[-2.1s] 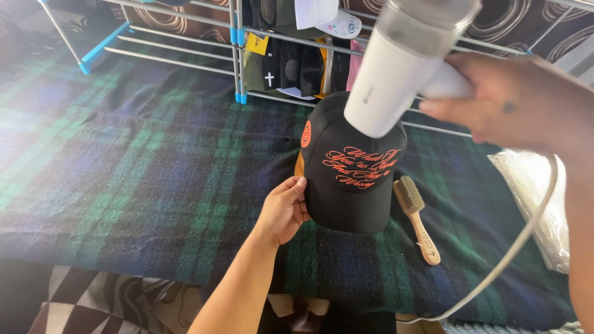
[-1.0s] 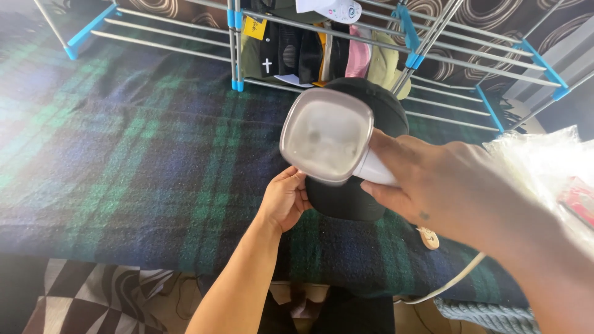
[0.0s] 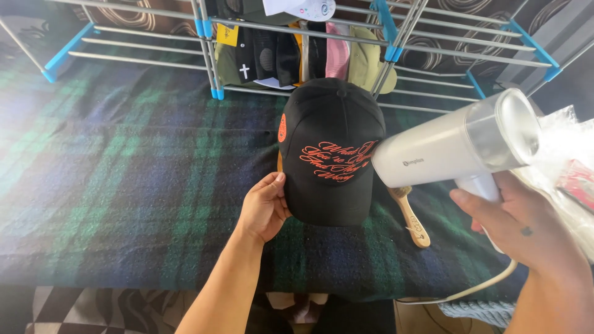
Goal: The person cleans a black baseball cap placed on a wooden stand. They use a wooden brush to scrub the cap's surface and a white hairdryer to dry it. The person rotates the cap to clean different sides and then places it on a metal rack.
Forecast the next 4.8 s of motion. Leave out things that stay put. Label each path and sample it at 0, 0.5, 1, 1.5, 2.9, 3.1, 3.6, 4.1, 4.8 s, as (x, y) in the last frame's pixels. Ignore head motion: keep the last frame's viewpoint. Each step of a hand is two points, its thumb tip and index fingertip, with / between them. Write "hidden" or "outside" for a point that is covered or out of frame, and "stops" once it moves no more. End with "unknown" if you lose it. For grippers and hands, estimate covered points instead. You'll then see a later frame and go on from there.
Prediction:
black baseball cap with orange lettering: (329, 152) (329, 152) (330, 151) (330, 153) (332, 138) (332, 135) (332, 139) (329, 153) (327, 156)
white handheld hairdryer: (457, 148) (440, 79) (434, 180) (437, 75) (353, 211) (315, 200) (247, 178) (340, 49) (192, 123)
left hand: (282, 174)/(286, 185) (283, 175)/(282, 188) (280, 177)/(284, 183) (283, 175)/(280, 189) (282, 174)/(290, 178) (282, 178)/(288, 178) (285, 187)/(292, 188) (283, 178)/(289, 185) (287, 195)/(295, 186)
right hand: (460, 190)/(465, 180) (438, 130)/(439, 114) (423, 204)/(418, 212) (432, 126)/(433, 112) (369, 231)/(386, 207) (348, 227)/(352, 197) (295, 204)/(284, 162) (364, 93)/(363, 69) (259, 138)/(264, 144)

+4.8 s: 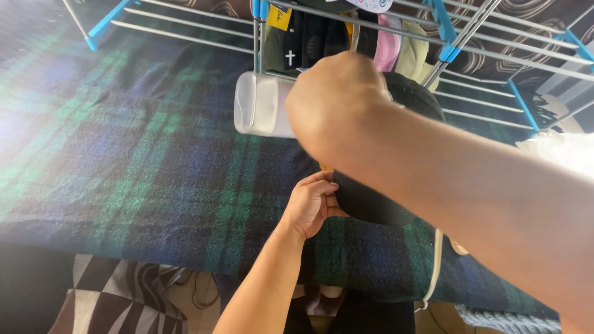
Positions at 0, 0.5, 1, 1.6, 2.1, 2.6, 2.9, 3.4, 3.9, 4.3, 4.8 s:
black baseball cap with orange lettering: (382, 153) (392, 141) (385, 151) (385, 149) (385, 147) (390, 147) (395, 146) (391, 139) (397, 130) (397, 135) (392, 144)
white handheld hairdryer: (267, 105) (266, 121) (485, 69) (489, 197) (518, 158) (476, 215) (446, 222) (345, 189) (335, 163) (366, 176) (439, 193)
left hand: (335, 188)/(344, 180) (335, 184)/(343, 176) (336, 177)/(346, 175) (334, 177)/(342, 174) (340, 188)/(350, 183) (340, 194)/(354, 188) (320, 189)/(359, 180) (304, 195)/(352, 186) (296, 195)/(351, 179) (294, 197)/(354, 183) (308, 190)/(353, 182)
right hand: (335, 128)/(336, 135) (315, 148)/(313, 123) (505, 119)/(489, 92) (468, 230)/(474, 219) (497, 186)/(490, 193) (464, 248)/(464, 254) (441, 266)/(447, 265) (376, 231)/(383, 181) (388, 207)/(385, 176) (410, 226)/(404, 182) (458, 248)/(455, 220)

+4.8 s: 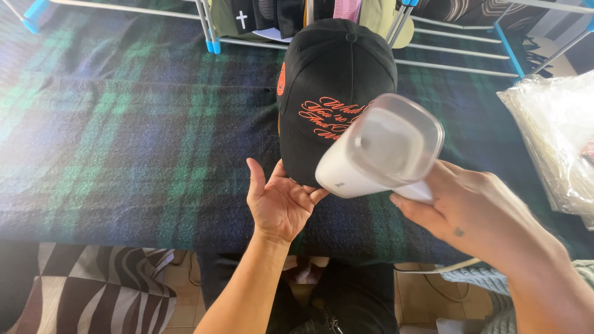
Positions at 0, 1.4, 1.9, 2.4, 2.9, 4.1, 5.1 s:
white handheld hairdryer: (382, 148) (469, 147) (467, 116) (481, 21) (449, 122) (447, 83) outside
left hand: (249, 158)/(297, 146) (287, 165)/(293, 156) (286, 167)/(293, 158) (290, 166)/(294, 160) stops
right hand: (400, 204)/(401, 175) (437, 178)/(440, 190) (444, 143)/(443, 156) (462, 79)/(467, 69) (435, 148)/(429, 156) (443, 107)/(432, 112) (403, 51)/outside

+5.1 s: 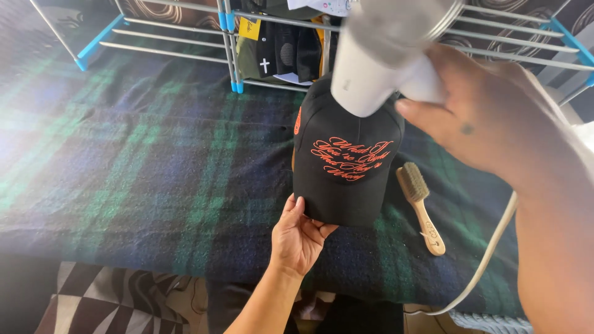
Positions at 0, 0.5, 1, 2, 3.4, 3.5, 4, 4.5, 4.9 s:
black baseball cap with orange lettering: (345, 152) (350, 134) (347, 149) (346, 149) (364, 108) (359, 130) (361, 194) (363, 207) (364, 220)
white handheld hairdryer: (390, 51) (249, 185) (559, 148) (482, 161) (487, 159) stops
left hand: (302, 199)/(304, 195) (303, 202)/(303, 203) (303, 209)/(305, 187) (280, 182)/(281, 169) (296, 140)/(287, 110) (291, 158)/(276, 116) (291, 221)/(265, 162) (292, 232)/(279, 161) (298, 262)/(299, 179)
right hand: (408, 112)/(412, 62) (324, 192)/(305, 164) (554, 181)/(551, 184) (486, 175)/(494, 185) (409, 172)/(420, 132) (405, 193)/(419, 156) (435, 231)/(451, 164) (426, 257)/(450, 182) (429, 276)/(458, 197)

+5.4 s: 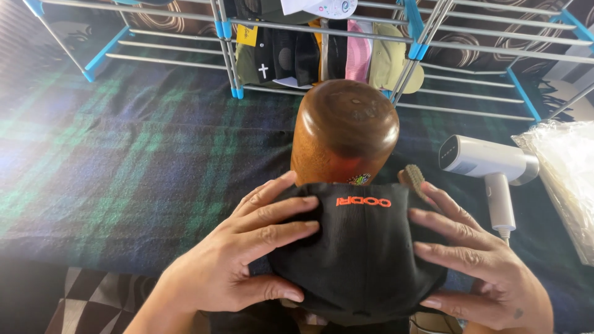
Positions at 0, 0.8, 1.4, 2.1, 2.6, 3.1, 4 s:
black baseball cap with orange lettering: (356, 250) (350, 257) (387, 205) (388, 134) (417, 57) (400, 48) (306, 54)
left hand: (300, 297)/(313, 226) (294, 268)/(301, 257) (284, 152)/(286, 103) (287, 121)/(294, 111) (294, 121)/(279, 74) (298, 115)/(283, 70) (262, 85)/(250, 61)
right hand: (427, 300)/(419, 245) (439, 259)/(415, 252) (430, 138)/(408, 107) (432, 168)/(432, 141) (426, 102)/(424, 106) (417, 100)/(420, 95) (403, 96)/(406, 78)

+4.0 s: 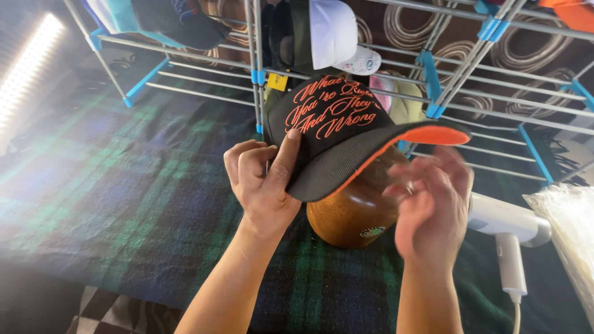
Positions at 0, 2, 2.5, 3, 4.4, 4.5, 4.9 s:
black baseball cap with orange lettering: (343, 130) (188, 21) (189, 17) (190, 15) (192, 8) (192, 9) (182, 9)
left hand: (303, 153)/(296, 134) (198, 64)/(198, 63) (200, 50)/(200, 47) (204, 46)/(203, 43) (151, 19)/(154, 19) (153, 22)/(156, 20) (145, 22)/(148, 18)

